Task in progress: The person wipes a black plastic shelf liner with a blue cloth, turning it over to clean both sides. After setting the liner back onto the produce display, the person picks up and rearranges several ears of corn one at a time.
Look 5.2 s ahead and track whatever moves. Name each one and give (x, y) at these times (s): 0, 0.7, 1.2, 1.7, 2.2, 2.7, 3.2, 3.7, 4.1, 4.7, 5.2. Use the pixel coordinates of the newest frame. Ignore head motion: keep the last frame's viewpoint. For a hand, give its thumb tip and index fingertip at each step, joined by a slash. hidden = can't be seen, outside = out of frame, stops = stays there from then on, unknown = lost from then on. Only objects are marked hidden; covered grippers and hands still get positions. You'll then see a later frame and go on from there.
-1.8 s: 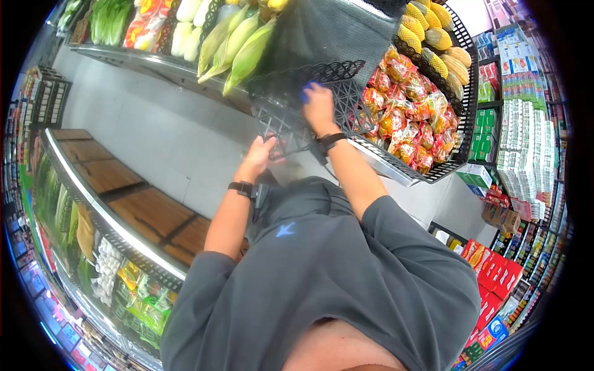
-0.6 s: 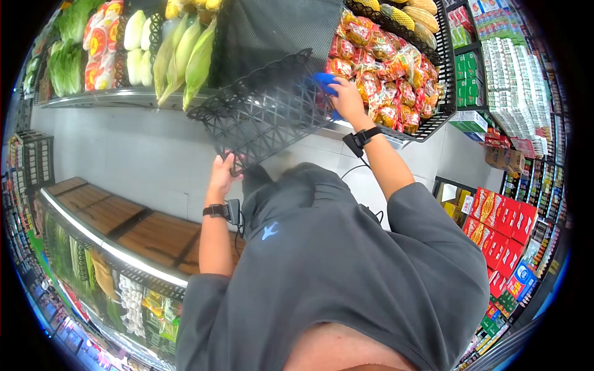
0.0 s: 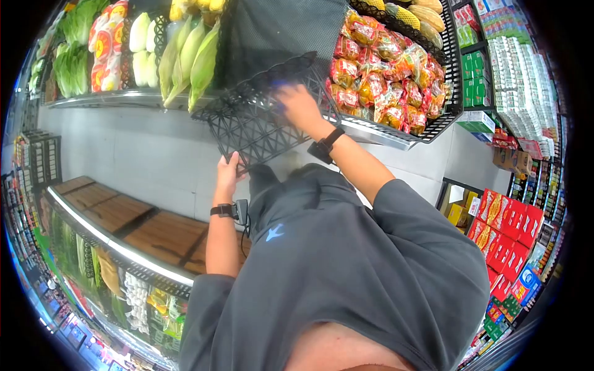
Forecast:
blue cloth: (280, 89) (298, 86) (297, 85) (295, 86) (314, 81) (282, 94) (323, 78) (277, 128) (279, 128) (311, 102) (297, 107)
left hand: (236, 152)/(237, 155) (234, 152)/(236, 155) (234, 151)/(235, 154) (234, 152)/(235, 155) (234, 151)/(235, 154) (233, 151)/(234, 154) (235, 153)/(238, 153) (231, 150)/(234, 143) stops
right hand: (286, 108)/(280, 98) (305, 96)/(293, 86) (307, 99)/(293, 89) (307, 98)/(291, 89) (316, 83)/(311, 70) (289, 114)/(278, 101) (323, 85)/(322, 70) (285, 142)/(273, 133) (288, 141)/(282, 129) (312, 114)/(313, 104) (304, 113)/(301, 108)

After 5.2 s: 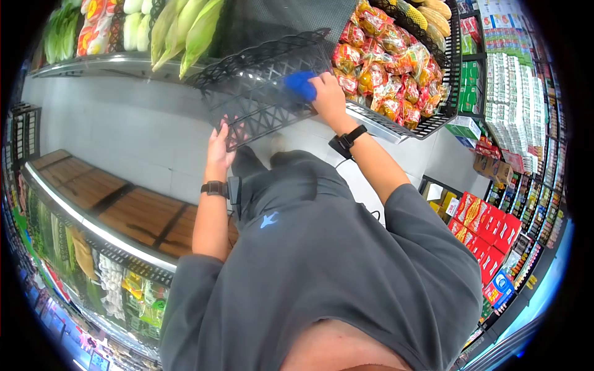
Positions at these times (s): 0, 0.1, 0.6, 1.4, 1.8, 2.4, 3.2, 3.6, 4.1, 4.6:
blue cloth: (300, 84) (287, 90) (239, 117) (203, 137) (205, 124) (196, 130) (219, 109) (294, 71) (301, 71) (243, 104)
left hand: (224, 124)/(227, 116) (224, 123)/(227, 115) (195, 126)/(224, 113) (193, 133)/(216, 117) (226, 135)/(226, 126) (236, 121)/(241, 117) (234, 126)/(236, 125) stops
right hand: (306, 92)/(304, 87) (291, 100)/(288, 94) (254, 116)/(249, 113) (208, 137)/(202, 131) (213, 119)/(207, 115) (201, 123)/(197, 122) (231, 107)/(227, 104) (295, 79)/(291, 68) (315, 76)/(311, 69) (248, 112)/(245, 108)

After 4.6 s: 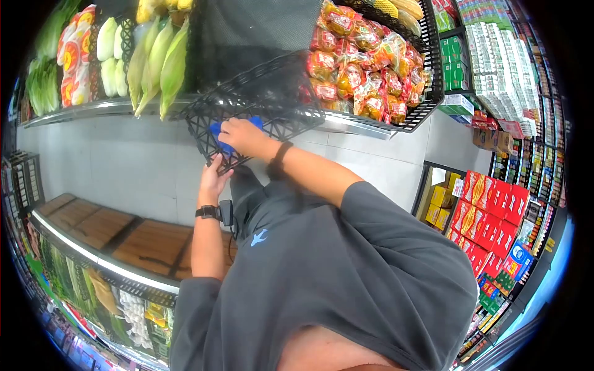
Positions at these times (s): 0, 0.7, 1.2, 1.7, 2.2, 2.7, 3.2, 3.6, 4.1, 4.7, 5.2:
black plastic lattice shelf liner: (255, 109) (245, 112) (247, 108) (249, 110) (246, 112) (247, 122) (243, 119) (234, 110) (234, 107) (247, 98) (237, 84)
blue cloth: (224, 135) (273, 79) (287, 82) (220, 101) (263, 82) (206, 115) (204, 113) (169, 127) (312, 81) (364, 105) (342, 131)
left hand: (219, 155)/(221, 154) (219, 157)/(220, 155) (208, 148)/(204, 140) (215, 152)/(209, 140) (213, 153)/(208, 142) (208, 154)/(205, 147) (208, 158)/(204, 151) (203, 157)/(199, 149) (198, 152)/(193, 145) (192, 140)/(189, 126) (159, 151)/(155, 128)
right hand: (230, 143)/(226, 140) (273, 88)/(280, 70) (302, 83)/(297, 73) (231, 113)/(225, 99) (251, 93)/(257, 80) (221, 119)/(218, 108) (201, 125)/(204, 114) (175, 138)/(173, 126) (314, 92)/(317, 87) (363, 80)/(368, 79) (323, 117)/(332, 96)

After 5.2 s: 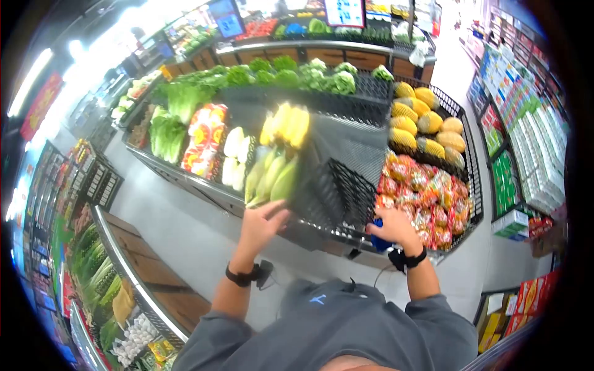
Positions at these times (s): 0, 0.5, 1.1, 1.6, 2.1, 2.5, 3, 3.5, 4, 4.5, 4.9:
black plastic lattice shelf liner: (325, 199) (333, 198) (310, 216) (304, 203) (305, 204) (298, 206) (305, 207) stops
blue cloth: (379, 237) (355, 247) (346, 249) (355, 249) (321, 227) (308, 221) (298, 231) (292, 249) (300, 231) (302, 226) (289, 248)
left hand: (285, 213)/(286, 204) (274, 220)/(269, 201) (276, 244)/(275, 235) (279, 226)/(280, 218) (280, 212)/(283, 204) (280, 232)/(281, 213) (281, 226)/(283, 223) (283, 226)/(286, 221) (283, 228)/(285, 223) stops
right hand: (367, 227)/(375, 216) (356, 221)/(366, 233) (345, 219)/(339, 224) (361, 224)/(352, 231) (320, 222)/(325, 212) (310, 224)/(314, 206) (303, 240)/(298, 225) (297, 255)/(288, 243) (304, 242)/(302, 231) (301, 238)/(301, 226) (296, 257)/(288, 244)

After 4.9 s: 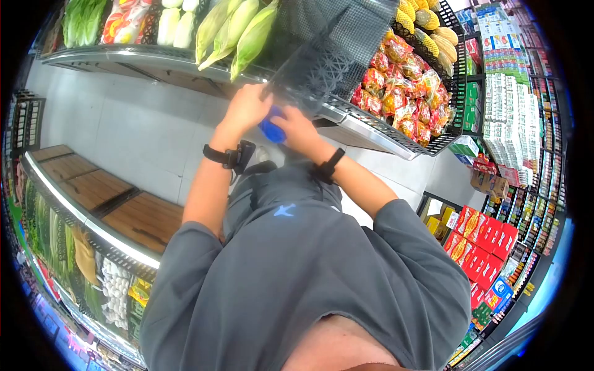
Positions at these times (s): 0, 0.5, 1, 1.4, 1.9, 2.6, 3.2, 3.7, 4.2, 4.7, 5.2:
black plastic lattice shelf liner: (306, 74) (305, 77) (307, 74) (309, 71) (296, 75) (288, 84) (281, 93) (275, 93) (276, 91) (277, 92) (261, 93)
blue cloth: (273, 126) (316, 115) (309, 93) (298, 97) (311, 83) (280, 115) (263, 121) (343, 94) (274, 118) (323, 85) (359, 93)
left hand: (271, 93)/(269, 92) (274, 98)/(269, 95) (270, 105)/(262, 97) (279, 108)/(284, 107) (266, 111)/(268, 111) (254, 121)/(256, 121) (243, 125)/(244, 126) (241, 127)/(242, 129) (240, 127)/(242, 128) (240, 127)/(241, 129) (221, 126)/(224, 124)
right hand: (282, 137)/(273, 120) (322, 129)/(322, 110) (313, 105)/(317, 89) (299, 111)/(302, 95) (303, 95)/(313, 86) (290, 123)/(288, 114) (267, 138)/(262, 123) (347, 95)/(354, 78) (280, 135)/(271, 123) (325, 83)/(333, 79) (371, 89)/(371, 89)

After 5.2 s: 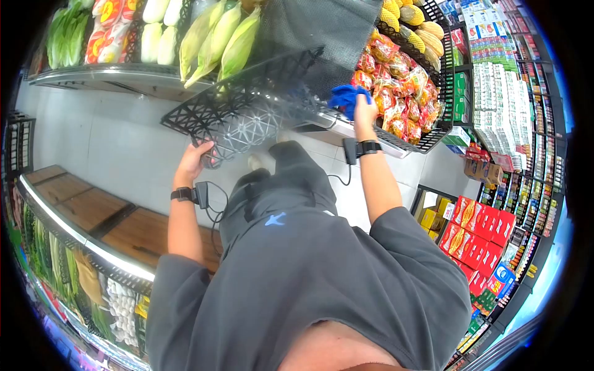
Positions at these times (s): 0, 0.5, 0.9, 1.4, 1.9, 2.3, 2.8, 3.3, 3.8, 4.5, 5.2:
black plastic lattice shelf liner: (249, 108) (254, 114) (256, 110) (255, 109) (255, 107) (256, 111) (258, 105) (258, 105) (263, 97) (265, 94) (268, 92)
blue cloth: (347, 98) (310, 97) (293, 98) (278, 101) (247, 122) (314, 84) (274, 102) (304, 90) (247, 121) (247, 124) (236, 138)
left hand: (212, 143)/(214, 141) (215, 148)/(218, 145) (223, 147)/(225, 147) (222, 148)/(224, 147) (221, 146)/(223, 144) (222, 147)/(225, 145) (224, 142)/(224, 142) (226, 144)/(229, 141) (225, 139)/(231, 133) (230, 155)/(238, 134) (236, 161)/(240, 139)
right hand: (359, 94)/(359, 93) (317, 105)/(314, 93) (281, 112)/(284, 98) (291, 110)/(282, 102) (246, 142)/(232, 135) (320, 95)/(311, 85) (271, 125)/(260, 113) (315, 99)/(310, 88) (261, 139)/(249, 129) (261, 137)/(251, 132) (255, 150)/(244, 146)

